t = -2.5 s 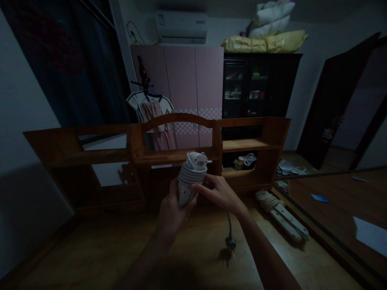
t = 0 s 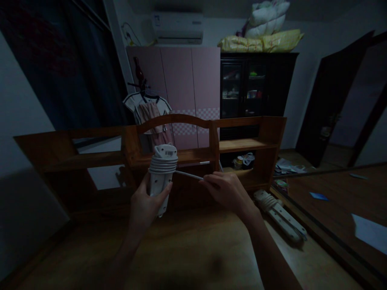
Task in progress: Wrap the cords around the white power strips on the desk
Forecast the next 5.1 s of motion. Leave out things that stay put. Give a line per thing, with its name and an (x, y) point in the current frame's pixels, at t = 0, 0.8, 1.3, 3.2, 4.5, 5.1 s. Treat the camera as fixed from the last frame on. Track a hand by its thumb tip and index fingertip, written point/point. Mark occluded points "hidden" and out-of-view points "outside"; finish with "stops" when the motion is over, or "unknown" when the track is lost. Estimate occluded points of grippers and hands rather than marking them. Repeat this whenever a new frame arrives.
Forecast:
white power strip with coiled cord: (161, 178) (197, 218) (217, 245) (179, 181) (188, 186) (177, 183)
left hand: (170, 184)/(159, 171) (187, 235)/(199, 204) (198, 270)/(211, 222) (185, 199)/(171, 180) (190, 204)/(177, 182) (184, 188)/(173, 180)
right hand: (204, 182)/(205, 187) (199, 212)/(202, 204) (214, 222)/(207, 212) (186, 207)/(184, 192) (187, 205)/(185, 199) (194, 200)/(192, 176)

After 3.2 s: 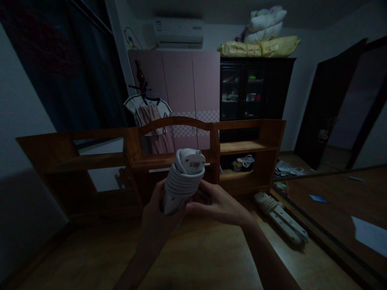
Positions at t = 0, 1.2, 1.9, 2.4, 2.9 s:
white power strip with coiled cord: (182, 182) (192, 187) (180, 185) (218, 219) (246, 226)
left hand: (188, 201)/(174, 181) (193, 205)/(180, 183) (187, 190)/(175, 182) (228, 221)/(219, 212) (254, 226)/(242, 227)
right hand: (190, 208)/(188, 194) (191, 206)/(189, 200) (197, 202)/(195, 177) (227, 213)/(222, 201) (253, 214)/(249, 203)

